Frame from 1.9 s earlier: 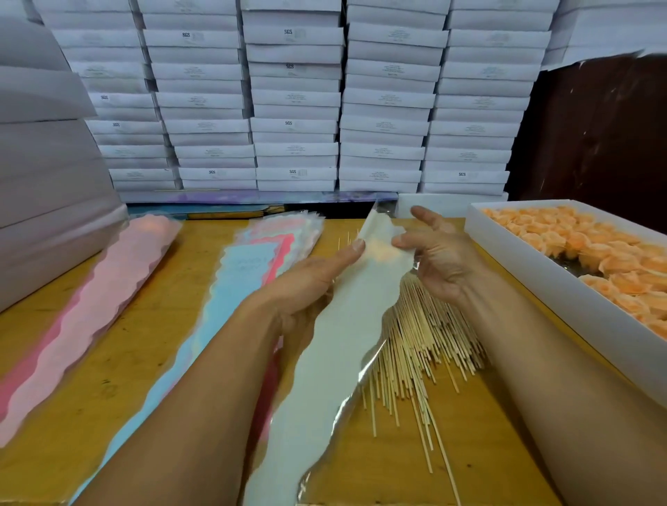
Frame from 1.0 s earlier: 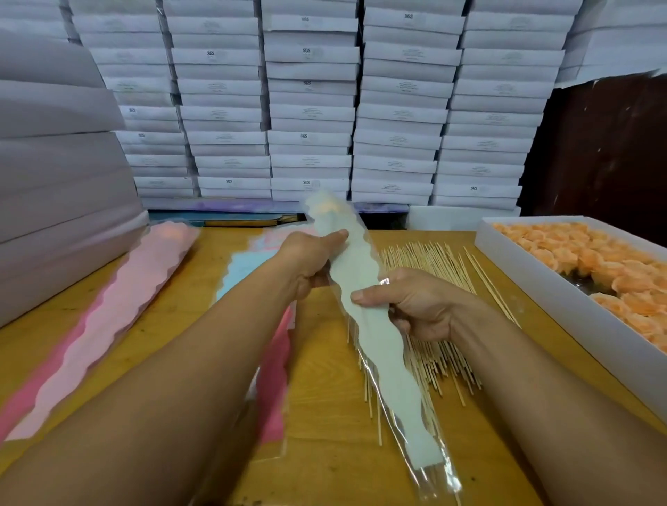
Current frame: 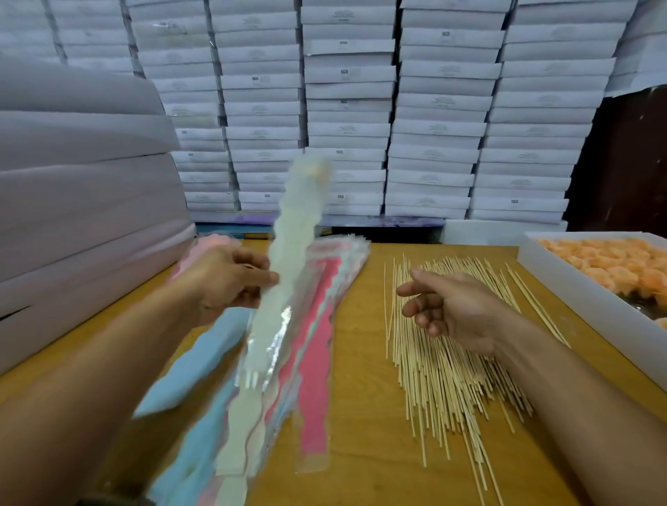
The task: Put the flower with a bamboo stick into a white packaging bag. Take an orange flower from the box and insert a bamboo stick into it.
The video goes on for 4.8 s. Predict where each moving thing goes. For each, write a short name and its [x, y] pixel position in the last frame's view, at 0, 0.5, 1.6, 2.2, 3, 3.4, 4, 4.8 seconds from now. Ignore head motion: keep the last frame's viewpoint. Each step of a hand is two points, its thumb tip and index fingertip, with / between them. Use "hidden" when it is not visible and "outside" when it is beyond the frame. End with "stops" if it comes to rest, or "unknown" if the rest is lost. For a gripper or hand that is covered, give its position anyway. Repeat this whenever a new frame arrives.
white packaging bag with flower: [285, 276] [184, 279] [239, 257] stops
left hand: [277, 282]/[271, 271] [172, 305]/[171, 300] [398, 246]/[396, 250] [437, 274]/[435, 280] [438, 291]/[428, 289] [438, 294]/[428, 292] [437, 296]/[428, 297] [458, 276]/[446, 275]
right hand: [409, 271]/[398, 295] [404, 285]/[396, 301] [438, 271]/[429, 278] [460, 275]/[451, 285] [615, 305]/[633, 313] [629, 308]/[634, 315] [608, 280]/[601, 274] [529, 233]/[535, 233]

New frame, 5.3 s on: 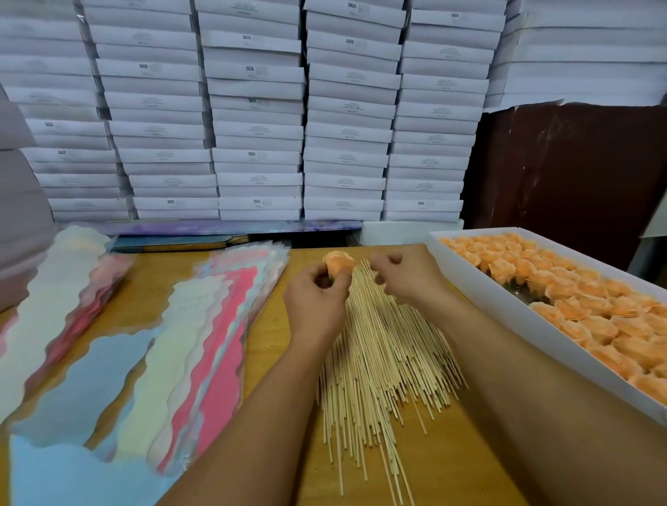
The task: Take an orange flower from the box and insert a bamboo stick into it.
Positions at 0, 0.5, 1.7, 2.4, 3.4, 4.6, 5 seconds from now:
orange flower head: [338, 265] [319, 265] [298, 244] [297, 241] [299, 241] [304, 245] [307, 248]
bamboo stick: hidden hidden [400, 360] [387, 361] [400, 364] [416, 369] [415, 373]
left hand: [345, 265]/[345, 277] [324, 268]/[331, 273] [295, 239]/[309, 243] [292, 235]/[302, 238] [301, 237]/[305, 236] [310, 241]/[302, 239] [312, 246]/[302, 252]
right hand: [368, 255]/[371, 274] [370, 296]/[368, 298] [334, 276]/[308, 242] [331, 281]/[302, 244] [336, 283]/[307, 243] [340, 283]/[317, 248] [339, 285]/[314, 252]

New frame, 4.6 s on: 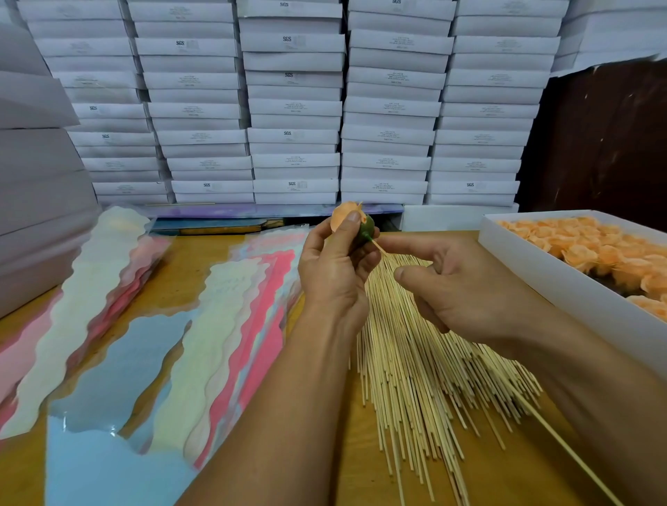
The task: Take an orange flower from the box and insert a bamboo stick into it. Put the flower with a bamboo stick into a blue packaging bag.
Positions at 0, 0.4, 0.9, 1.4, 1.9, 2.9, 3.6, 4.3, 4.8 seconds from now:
blue packaging bag: [104, 396] [104, 396] [104, 396] [104, 396] [104, 396] [76, 412] [346, 374] [386, 400] [401, 370]
orange flower head: [352, 222] [354, 227] [379, 233] [406, 235] [405, 234] [400, 235] [389, 223] [401, 225] [381, 245]
bamboo stick: [495, 371] [493, 376] [493, 374] [500, 370] [499, 375] [493, 377] [468, 387] [474, 377] [489, 380]
left hand: [360, 217]/[349, 216] [360, 224]/[349, 230] [389, 232]/[373, 236] [345, 216]/[337, 218] [171, 296]/[166, 290] [193, 284]/[176, 286] [351, 246]/[342, 255] [362, 246]/[360, 264] [347, 272]/[308, 233]
right hand: [397, 265]/[370, 224] [394, 268]/[366, 229] [396, 253]/[387, 260] [418, 252]/[408, 265] [415, 251]/[407, 266] [410, 252]/[402, 267] [396, 250]/[387, 266] [407, 250]/[395, 261] [396, 267]/[390, 284]

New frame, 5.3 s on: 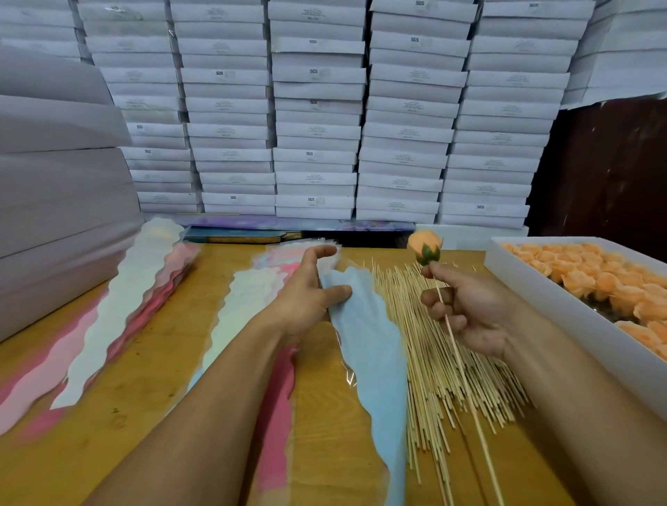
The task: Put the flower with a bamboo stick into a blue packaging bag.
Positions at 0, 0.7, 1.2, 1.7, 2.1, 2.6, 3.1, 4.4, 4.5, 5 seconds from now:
blue packaging bag: [375, 370] [364, 390] [367, 397] [343, 395] [340, 401] [353, 390] [320, 394] [357, 392] [356, 395] [394, 389]
orange flower head: [424, 246] [412, 239] [422, 200] [432, 187] [398, 196] [381, 213] [400, 235] [376, 295] [371, 306] hidden
bamboo stick: [466, 384] [474, 387] [425, 273] [395, 257] [384, 260] [372, 255] [378, 269] hidden hidden hidden
left hand: [350, 288]/[340, 252] [349, 283]/[349, 286] [360, 295]/[356, 293] [363, 306]/[362, 301] [367, 303]/[366, 298] [359, 280]/[356, 281] [365, 285]/[360, 281] [373, 277]/[368, 274] [373, 276]/[370, 274] [338, 259]/[336, 255]
right hand: [426, 268]/[421, 275] [421, 279]/[403, 282] [420, 225]/[408, 221] [419, 222]/[405, 217] [385, 232]/[377, 233] [364, 267]/[351, 272] [381, 254]/[376, 259] [379, 247]/[376, 279] [373, 249]/[361, 283] [355, 325]/[358, 335]

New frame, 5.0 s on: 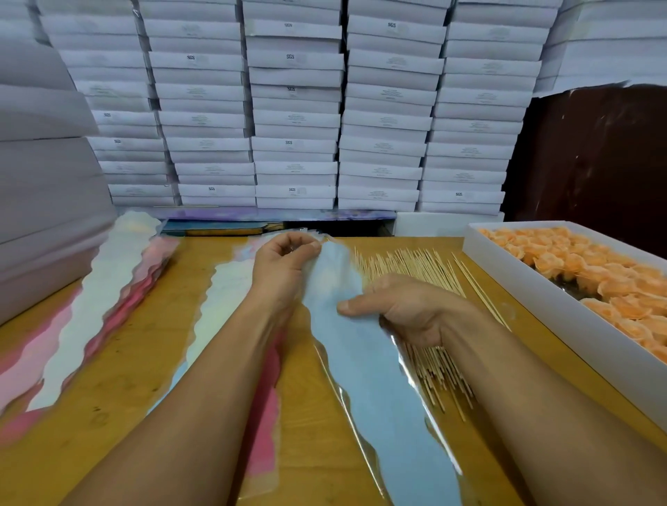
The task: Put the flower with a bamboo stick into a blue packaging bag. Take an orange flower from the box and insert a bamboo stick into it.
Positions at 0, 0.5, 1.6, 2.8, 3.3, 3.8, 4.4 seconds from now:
blue packaging bag: [375, 370] [373, 351] [266, 305] [130, 309] [145, 317] stops
left hand: [320, 247]/[318, 244] [328, 228]/[313, 261] [276, 236]/[285, 230] [134, 262]/[116, 257] [169, 237]/[152, 228] [314, 266]/[312, 265] [349, 262]/[347, 255]
right hand: [338, 312]/[341, 322] [358, 275]/[354, 276] [371, 244]/[354, 267] [354, 264]/[344, 279] [356, 261]/[345, 275] [361, 260]/[351, 272] [382, 248]/[374, 254]

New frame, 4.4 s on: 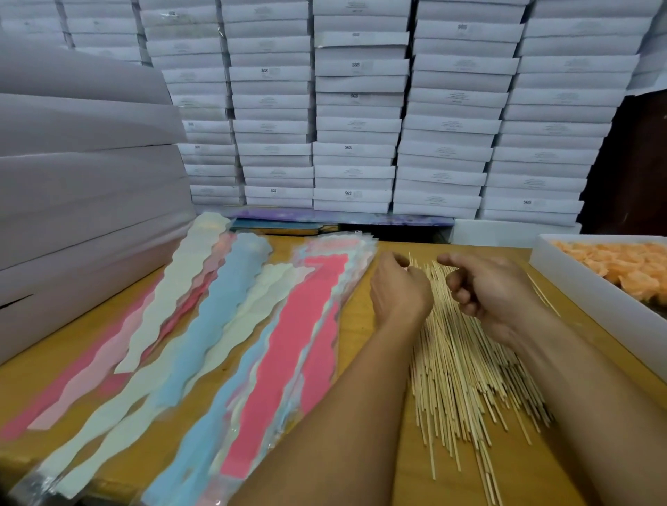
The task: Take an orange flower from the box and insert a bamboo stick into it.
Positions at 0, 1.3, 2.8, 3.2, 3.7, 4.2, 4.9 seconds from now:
orange flower head: hidden hidden hidden [544, 236] [457, 259] [442, 256] [400, 240]
left hand: [408, 267]/[405, 261] [433, 276]/[428, 271] [435, 268]/[431, 273] [489, 272]/[468, 254] [462, 268]/[461, 257] [449, 260]/[448, 267] [402, 235]/[420, 241]
right hand: [445, 256]/[435, 261] [455, 265]/[446, 268] [646, 288]/[651, 289] [557, 226]/[551, 237] [486, 238]/[484, 269] [467, 307]/[481, 307] [471, 270]/[457, 281]

